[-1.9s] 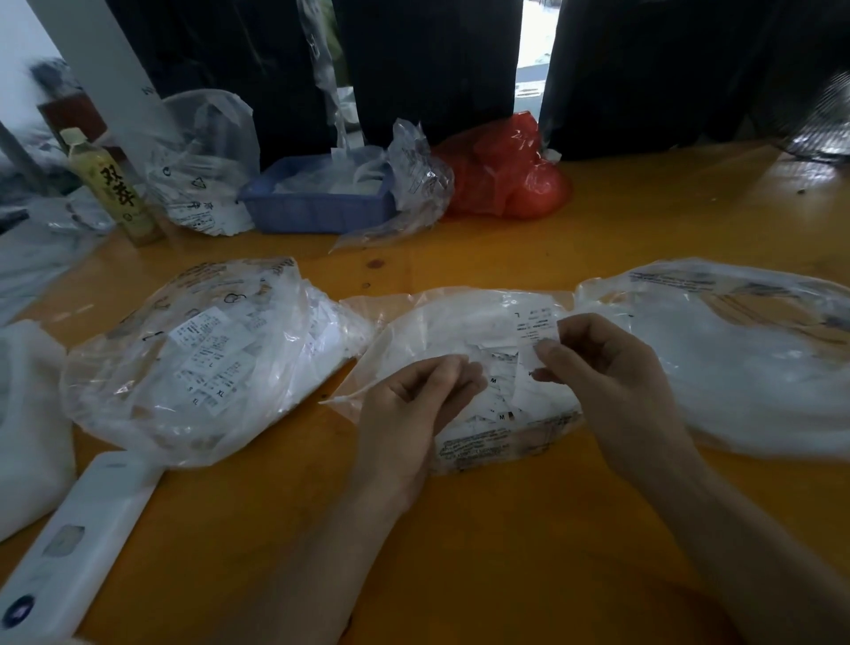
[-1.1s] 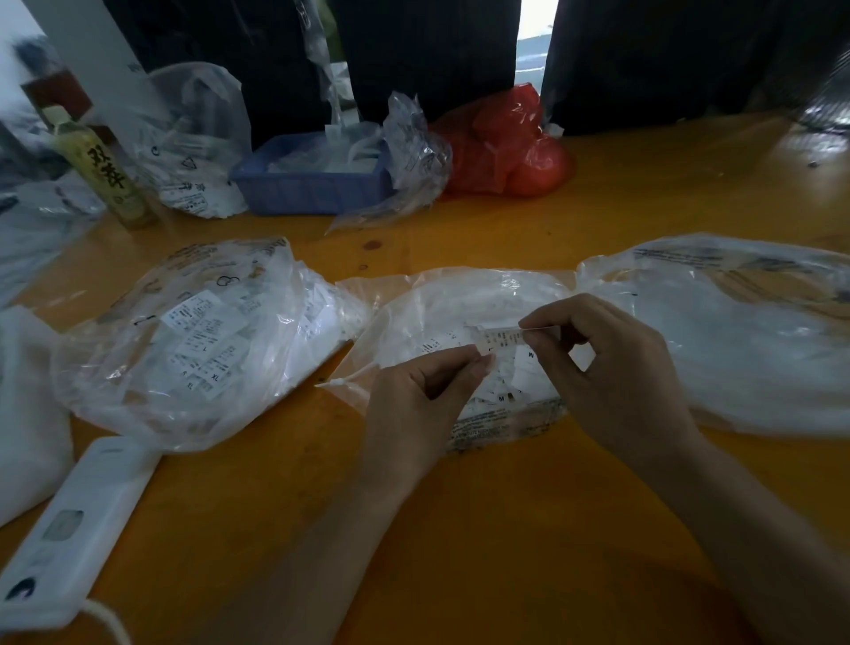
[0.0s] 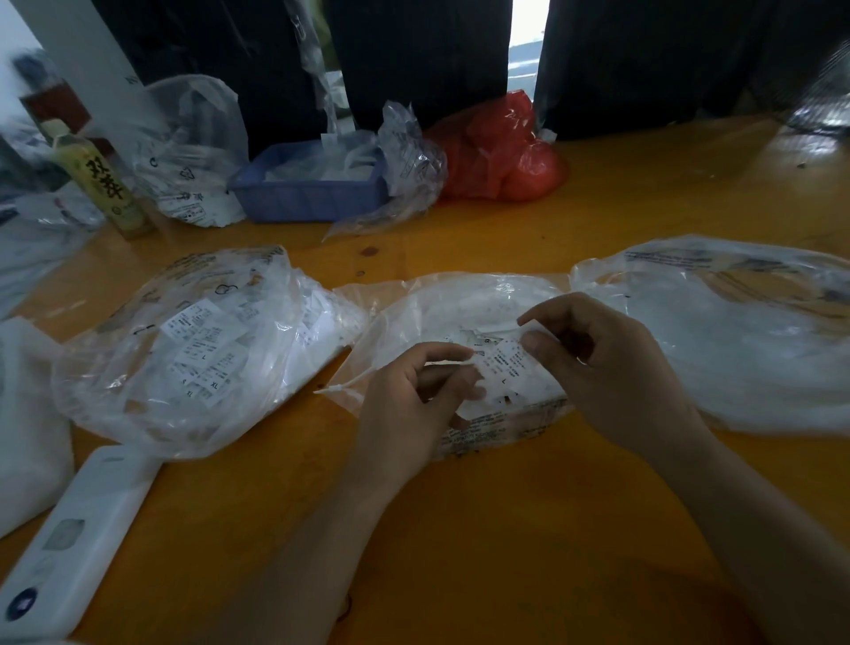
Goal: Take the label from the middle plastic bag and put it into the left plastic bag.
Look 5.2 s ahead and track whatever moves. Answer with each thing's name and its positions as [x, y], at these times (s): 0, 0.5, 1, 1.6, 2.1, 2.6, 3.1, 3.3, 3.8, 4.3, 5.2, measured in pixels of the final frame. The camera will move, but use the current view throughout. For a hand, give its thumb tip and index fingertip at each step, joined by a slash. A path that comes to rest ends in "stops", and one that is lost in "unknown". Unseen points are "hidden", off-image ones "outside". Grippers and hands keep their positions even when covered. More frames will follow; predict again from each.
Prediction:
white printed label: [498, 356] [489, 369] [476, 358] hidden hidden hidden hidden hidden hidden hidden hidden
left hand: [470, 366]/[473, 353] [472, 363]/[475, 349] [457, 360]/[454, 325] [203, 345]/[226, 332] [350, 315]/[366, 301] [471, 342]/[488, 347] [465, 351]/[464, 353] [462, 354]/[460, 353] [458, 353]/[458, 352] [454, 353]/[452, 345] [469, 358]/[485, 355]
right hand: [527, 334]/[522, 322] [513, 344]/[516, 337] [514, 346]/[512, 335] [660, 295]/[648, 277] [681, 284]/[678, 312] [509, 346]/[512, 389] [487, 366]/[490, 390] [500, 351]/[491, 368] [689, 277]/[713, 278] [514, 357]/[520, 328] [499, 350]/[483, 330]

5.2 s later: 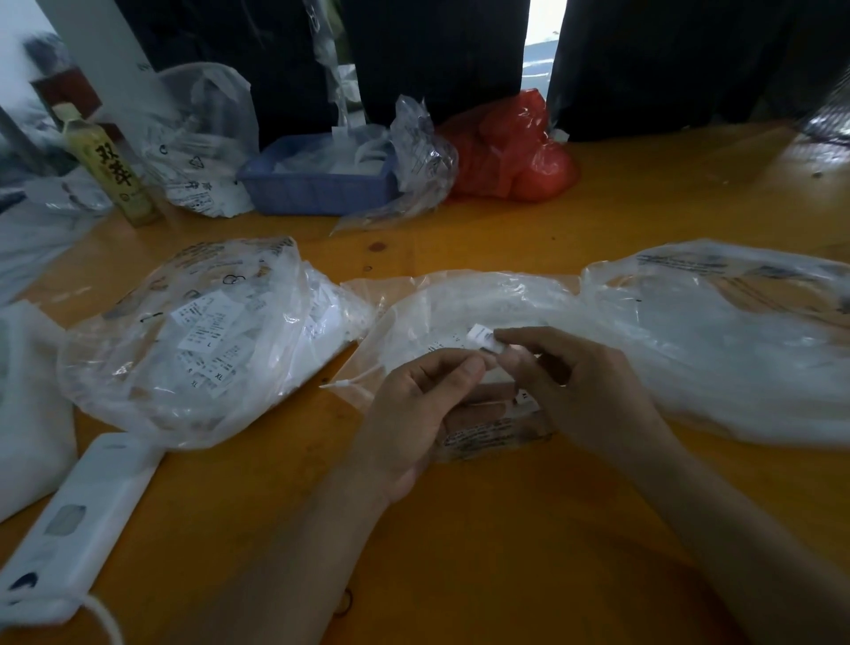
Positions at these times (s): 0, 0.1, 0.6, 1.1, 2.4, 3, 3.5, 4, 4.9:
white printed label: [486, 339] [488, 341] [545, 328] [529, 336] [501, 360] [480, 389] [209, 281] [208, 299] [208, 331]
left hand: [479, 357]/[495, 355] [478, 359]/[493, 356] [485, 368]/[498, 353] [490, 372]/[500, 356] [478, 359]/[494, 350] [470, 348]/[486, 344] [197, 295]/[189, 267] [218, 297]/[204, 292] [451, 347]/[455, 336]
right hand: [510, 350]/[493, 329] [517, 343]/[498, 330] [551, 334]/[555, 326] [530, 346]/[531, 333] [512, 362]/[523, 327] [500, 369]/[504, 358] [678, 305]/[676, 290] [687, 264]/[680, 263] [526, 353]/[526, 337]

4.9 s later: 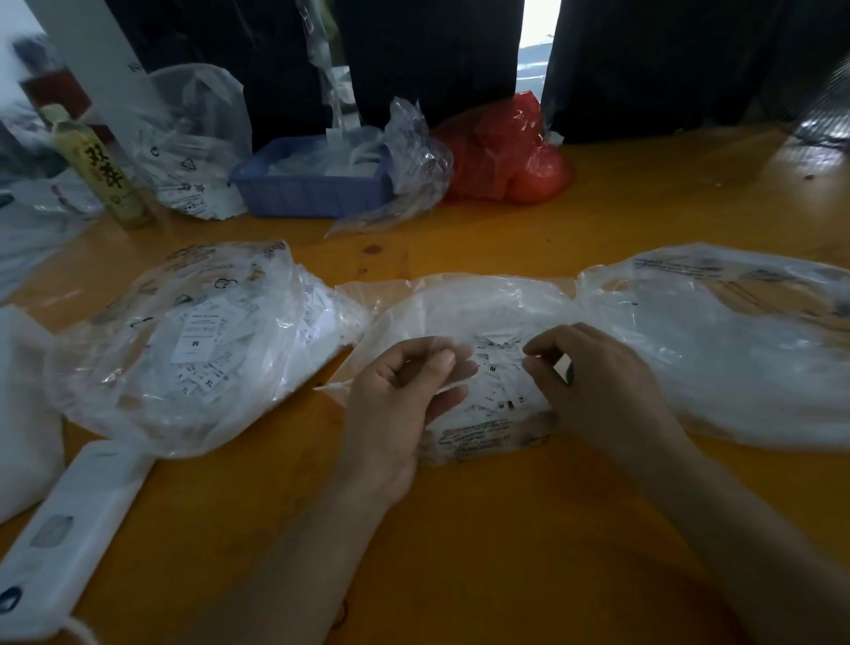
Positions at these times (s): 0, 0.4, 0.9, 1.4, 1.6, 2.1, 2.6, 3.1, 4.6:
white printed label: hidden hidden [537, 337] [545, 338] [542, 323] [517, 347] [499, 377] [489, 370] [173, 340]
left hand: [447, 352]/[451, 340] [439, 346]/[456, 342] [455, 354]/[467, 341] [474, 369]/[488, 352] [479, 369]/[490, 352] [482, 376]/[493, 363] [484, 376]/[485, 357] [464, 369]/[469, 332] [480, 351]/[499, 359]
right hand: [523, 357]/[522, 341] [506, 388]/[526, 357] [561, 313]/[549, 331] [558, 328]/[550, 331] [559, 319]/[551, 319] [535, 340]/[531, 333] [510, 363]/[509, 348] [516, 358]/[519, 337] [523, 351]/[499, 351]

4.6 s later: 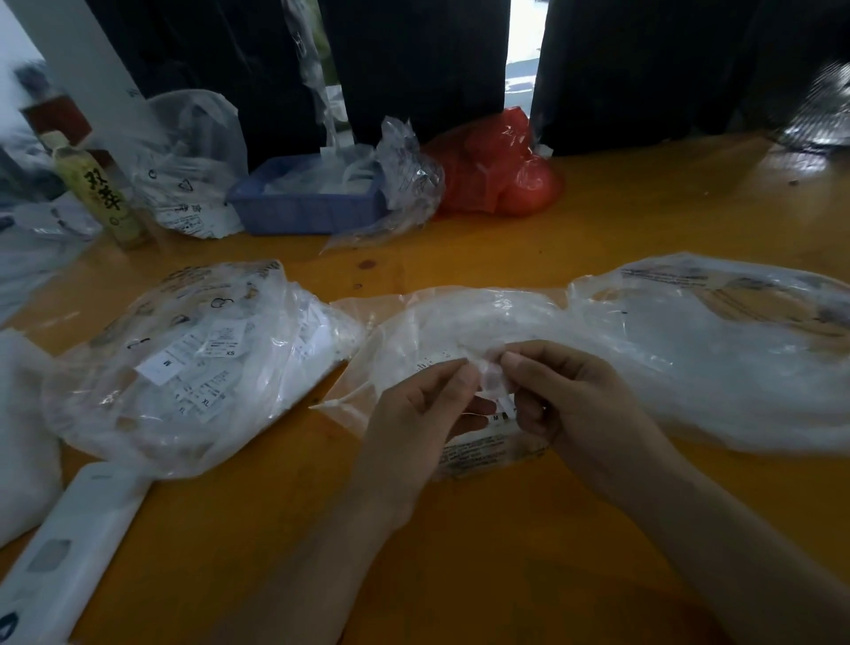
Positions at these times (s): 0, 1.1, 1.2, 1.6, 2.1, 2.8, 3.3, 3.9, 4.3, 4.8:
white printed label: hidden hidden hidden hidden hidden [524, 362] [544, 360] [520, 363] [493, 387] [485, 393]
left hand: [470, 365]/[490, 372] [453, 375]/[458, 377] [456, 376]/[460, 374] [464, 381]/[464, 369] [446, 369]/[461, 365] [457, 377]/[468, 365] [461, 377]/[476, 366] [481, 388]/[489, 371] [476, 385]/[481, 367] [473, 383]/[467, 372]
right hand: [513, 363]/[490, 364] [509, 367]/[504, 367] [506, 368]/[498, 348] [502, 335]/[503, 342] [496, 380]/[504, 385] [540, 338]/[547, 356] [538, 334]/[525, 325] [510, 364]/[507, 347] [516, 366]/[493, 356] [495, 377]/[494, 339]

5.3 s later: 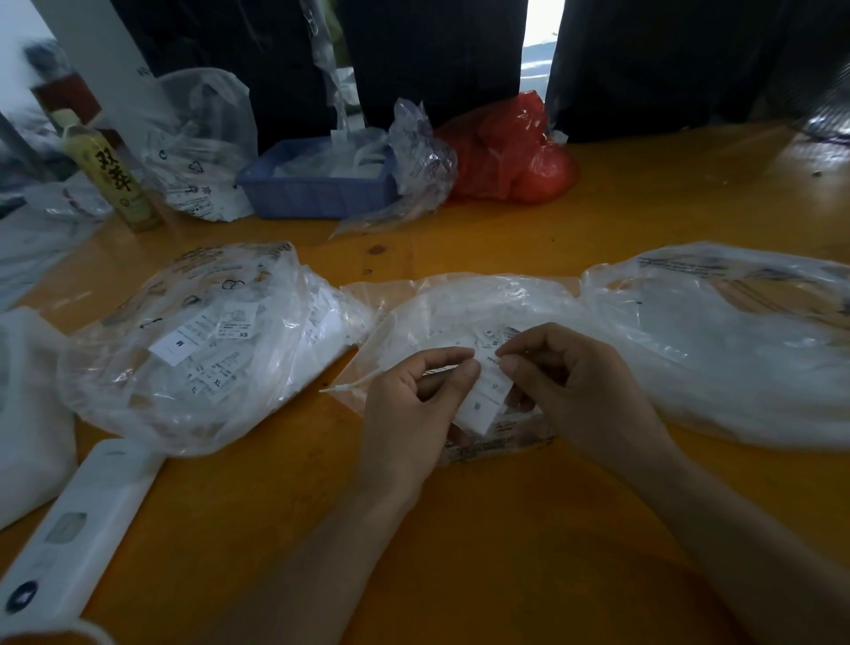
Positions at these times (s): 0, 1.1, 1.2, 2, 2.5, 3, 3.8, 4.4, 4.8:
white printed label: [483, 395] hidden hidden [223, 346] stops
white printed label: hidden hidden hidden hidden hidden hidden [560, 344] [538, 334] [513, 353]
left hand: [472, 359]/[471, 349] [205, 341]/[220, 328] [207, 336]/[217, 320] [481, 355]/[480, 351] [476, 358]/[473, 354] [454, 361]/[446, 351] [461, 357]/[468, 344] [472, 357]/[484, 348] [464, 351]/[473, 346]
right hand: [504, 360]/[502, 355] [686, 332]/[674, 342] [686, 313]/[687, 338] [505, 360]/[509, 345] [501, 361]/[500, 367] [506, 376]/[511, 345] [542, 347]/[545, 339] [523, 344]/[528, 337] [526, 343]/[522, 349]

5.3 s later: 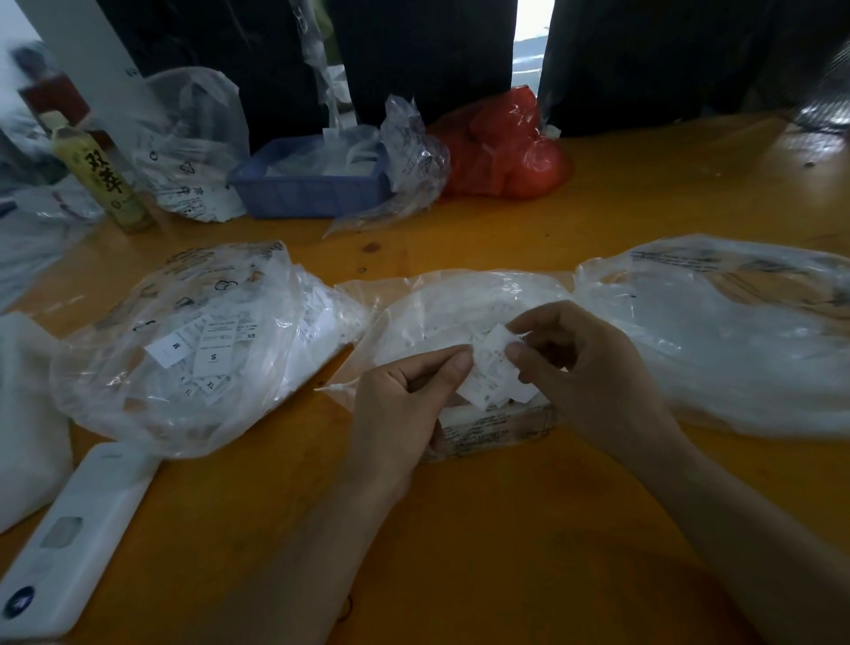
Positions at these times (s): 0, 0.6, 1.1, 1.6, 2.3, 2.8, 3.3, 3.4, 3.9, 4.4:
white printed label: [489, 363] [459, 343] hidden hidden [199, 321] stops
left hand: [464, 351]/[467, 340] [440, 346]/[438, 311] [200, 326]/[213, 314] [200, 326]/[210, 306] [416, 344]/[439, 331] [433, 350]/[459, 341] [488, 353]/[479, 307] [493, 350]/[492, 315] [470, 356]/[471, 347] [434, 347]/[432, 330]
right hand: [509, 345]/[512, 327] [518, 338]/[519, 325] [648, 316]/[661, 306] [684, 295]/[683, 322] [652, 284]/[668, 295] [684, 259]/[680, 257] [557, 320]/[534, 303] [528, 349]/[503, 333] [554, 325]/[535, 310] [680, 284]/[689, 273]

